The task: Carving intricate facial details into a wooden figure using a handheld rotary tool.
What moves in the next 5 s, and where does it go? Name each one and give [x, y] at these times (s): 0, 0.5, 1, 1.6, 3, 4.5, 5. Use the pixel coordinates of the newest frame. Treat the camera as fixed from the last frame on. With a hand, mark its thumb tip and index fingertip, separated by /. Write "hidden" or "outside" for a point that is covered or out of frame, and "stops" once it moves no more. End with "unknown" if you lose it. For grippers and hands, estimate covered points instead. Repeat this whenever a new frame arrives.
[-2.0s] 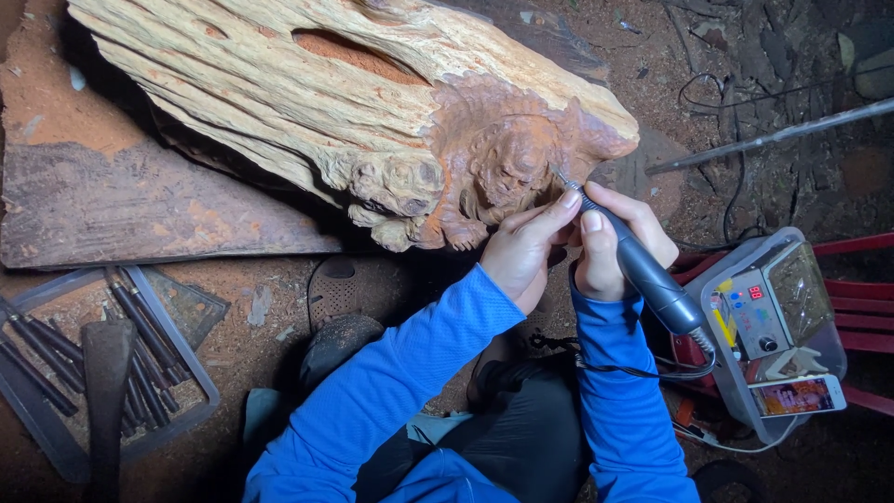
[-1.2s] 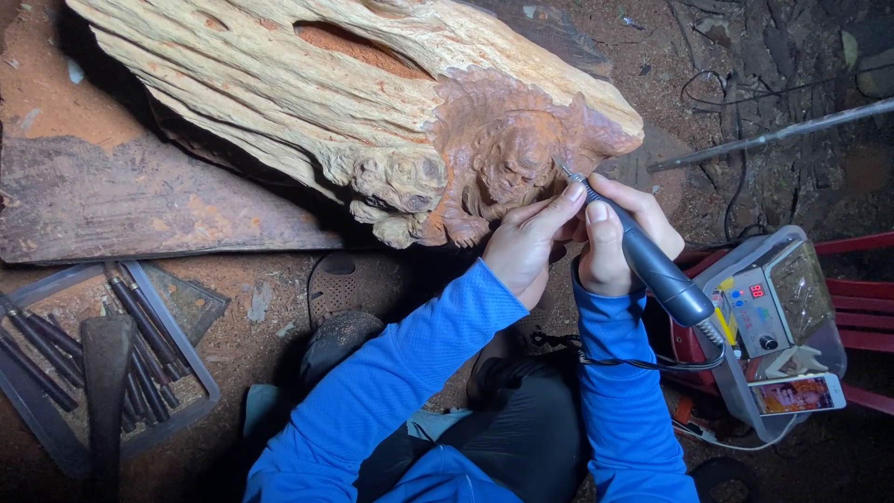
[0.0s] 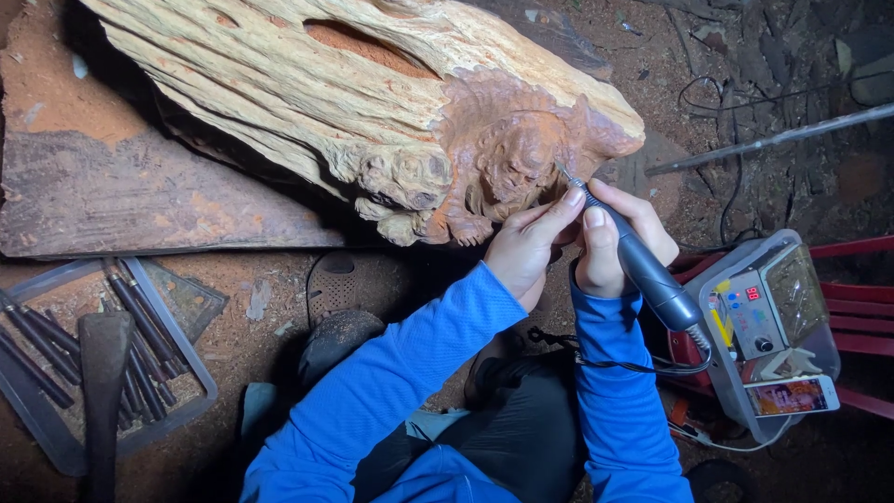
dark handheld rotary carving tool: [637, 261] [630, 263] [609, 267] [609, 279] [615, 259] stops
left hand: [580, 194]/[589, 208] [578, 188]/[587, 204] [578, 195]/[583, 207] [569, 208]/[581, 217] [574, 194]/[586, 198] stops
right hand: [598, 204]/[601, 179] [591, 203]/[597, 181] [579, 213]/[587, 194] [585, 223]/[586, 205] [585, 214]/[589, 192] [581, 209]/[583, 191] [580, 212]/[581, 193]

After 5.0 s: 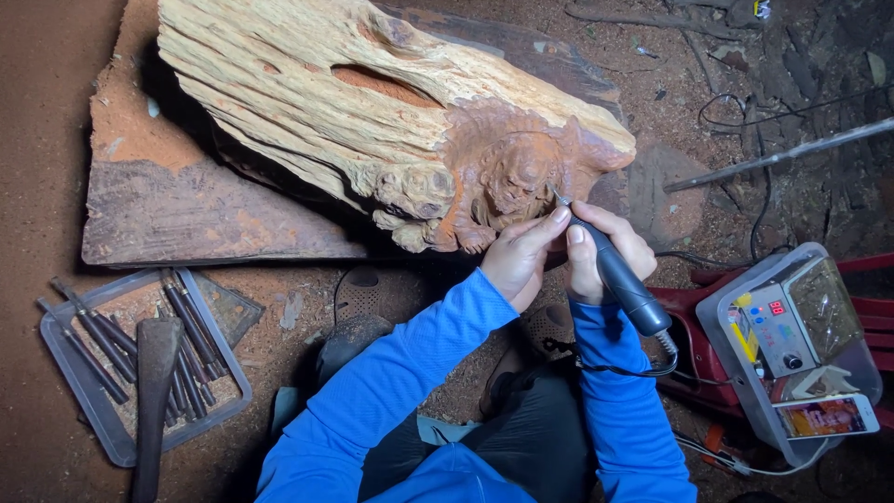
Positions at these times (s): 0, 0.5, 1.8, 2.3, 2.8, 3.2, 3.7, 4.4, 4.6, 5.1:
dark handheld rotary carving tool: [616, 272] [608, 281] [611, 281] [612, 279] [613, 276] [613, 274] [608, 279] [659, 257] [631, 247] [626, 250]
left hand: [570, 212]/[579, 218] [571, 218]/[580, 225] [573, 217]/[578, 226] [572, 217]/[578, 225] [570, 213]/[577, 223] [569, 213]/[576, 224] [570, 215]/[576, 226] [596, 197]/[607, 209] [581, 184]/[593, 194] [577, 181]/[587, 199]
right hand: [577, 228]/[579, 210] [575, 230]/[578, 214] [575, 236]/[578, 216] [572, 233]/[578, 212] [566, 226]/[573, 208] [567, 224]/[573, 207] [567, 228]/[573, 212] [605, 214]/[609, 192] [587, 199]/[591, 183] [583, 198]/[586, 180]

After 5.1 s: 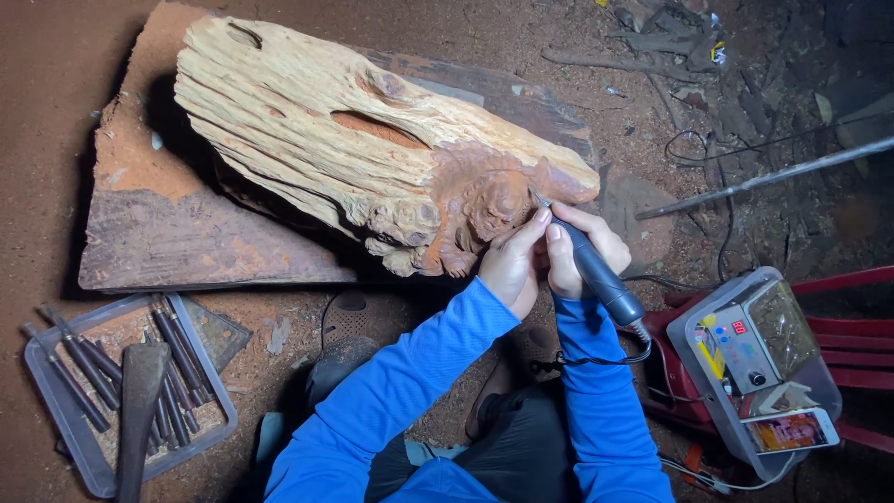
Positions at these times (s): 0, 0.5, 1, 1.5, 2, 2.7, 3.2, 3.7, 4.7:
dark handheld rotary carving tool: [594, 268] [599, 273] [590, 271] [592, 271] [599, 273] [599, 271] [613, 274] [612, 309] [621, 323]
left hand: [549, 207]/[559, 223] [552, 213]/[562, 222] [542, 213]/[554, 225] [542, 209]/[552, 223] [549, 213]/[562, 225] [551, 215]/[565, 223] [564, 219]/[573, 224] [583, 252]/[590, 257] [592, 263]/[599, 256]
right hand: [553, 222]/[555, 206] [554, 228]/[557, 213] [548, 224]/[551, 208] [548, 226]/[551, 210] [557, 232]/[557, 216] [558, 228]/[561, 212] [574, 235]/[576, 214] [596, 307]/[600, 247] [599, 314]/[601, 259]

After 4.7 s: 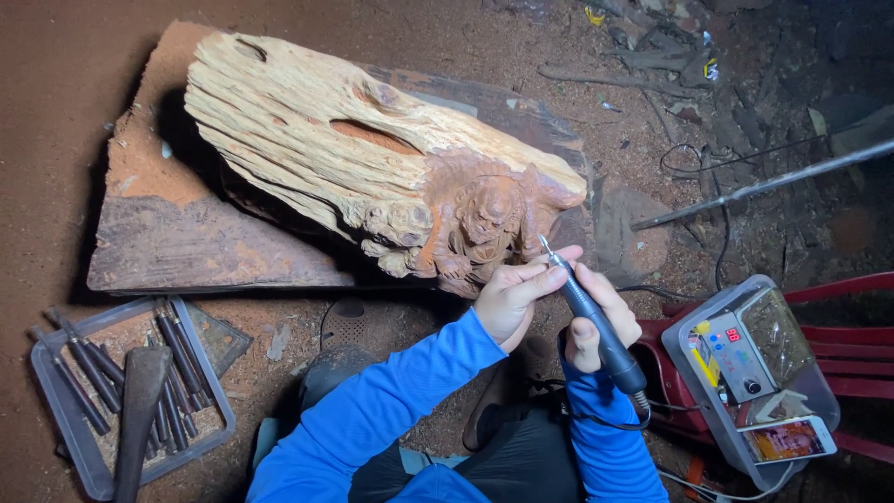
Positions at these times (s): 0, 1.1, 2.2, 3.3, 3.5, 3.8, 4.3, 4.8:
dark handheld rotary carving tool: [598, 327] [584, 270] [583, 267] [581, 269] stops
left hand: [569, 270]/[577, 264] [539, 221]/[547, 224] [531, 215]/[540, 221] [540, 216]/[548, 223] [536, 215]/[548, 224] [533, 220]/[543, 227] [536, 219]/[548, 228] [538, 221]/[550, 230]
right hand: [574, 317]/[577, 266] [548, 236]/[546, 221] [544, 233]/[540, 219] [546, 233]/[544, 217] [545, 233]/[542, 216] [541, 233]/[539, 218] [543, 237]/[543, 220] [547, 239]/[545, 221]

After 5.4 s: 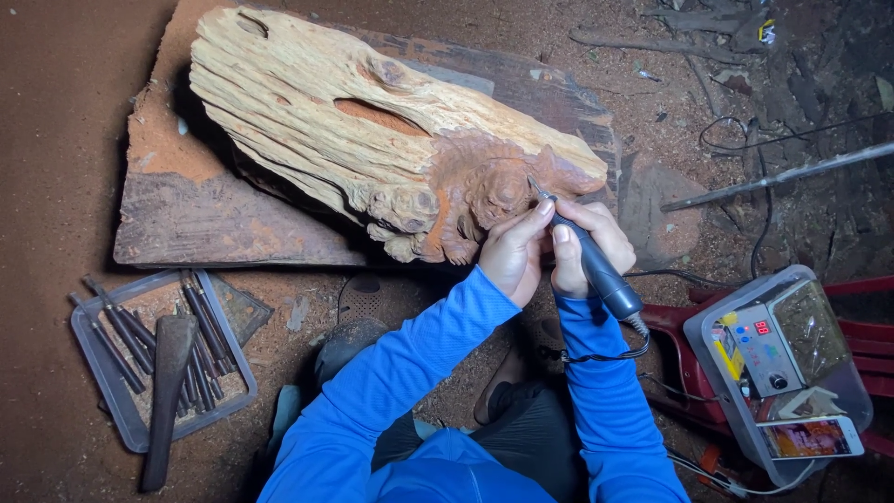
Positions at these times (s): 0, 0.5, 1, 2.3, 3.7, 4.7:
dark handheld rotary carving tool: [594, 260] [588, 268] [588, 265] [595, 265] [587, 268] [569, 347]
left hand: [550, 202]/[564, 208] [552, 210]/[566, 210] [546, 206]/[562, 211] [549, 208]/[562, 210] [552, 214]/[562, 214] [545, 289]/[559, 292]
right hand: [557, 220]/[557, 201] [557, 228]/[559, 209] [553, 223]/[555, 205] [558, 224]/[557, 208] [553, 230]/[556, 215] [530, 329]/[544, 290]

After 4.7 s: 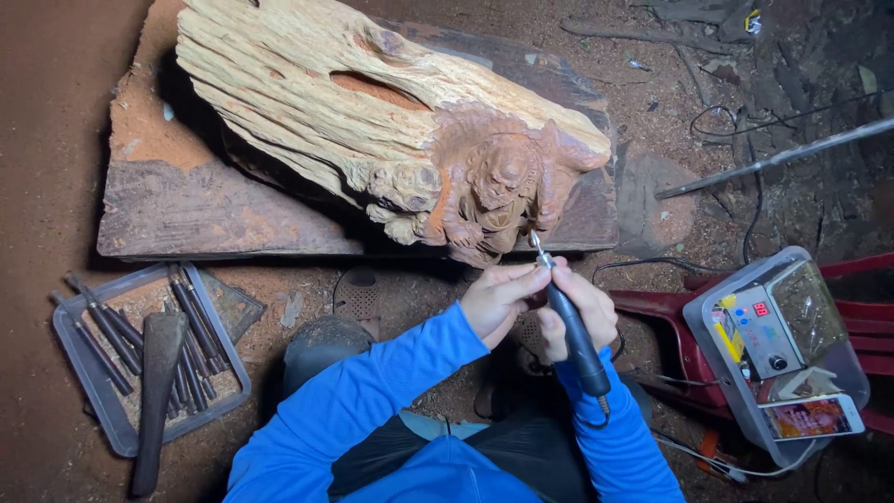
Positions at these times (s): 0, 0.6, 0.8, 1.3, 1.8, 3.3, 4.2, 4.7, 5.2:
dark handheld rotary carving tool: [574, 328] [588, 307] [582, 296] [571, 291] [573, 289] [575, 279] [574, 273] [576, 320] [561, 330]
left hand: [549, 268]/[562, 271] [547, 248]/[558, 253] [544, 231]/[553, 241] [537, 229]/[544, 236] [539, 231]/[546, 233] [542, 226]/[548, 225] [539, 223]/[549, 223] [545, 265]/[560, 265] [542, 278]/[556, 278]
right hand: [534, 310]/[549, 268] [547, 277]/[552, 251] [544, 260]/[549, 237] [532, 257]/[544, 233] [536, 253]/[545, 229] [540, 241]/[551, 221] [540, 236]/[550, 216] [539, 284]/[550, 258] [529, 307]/[544, 271]

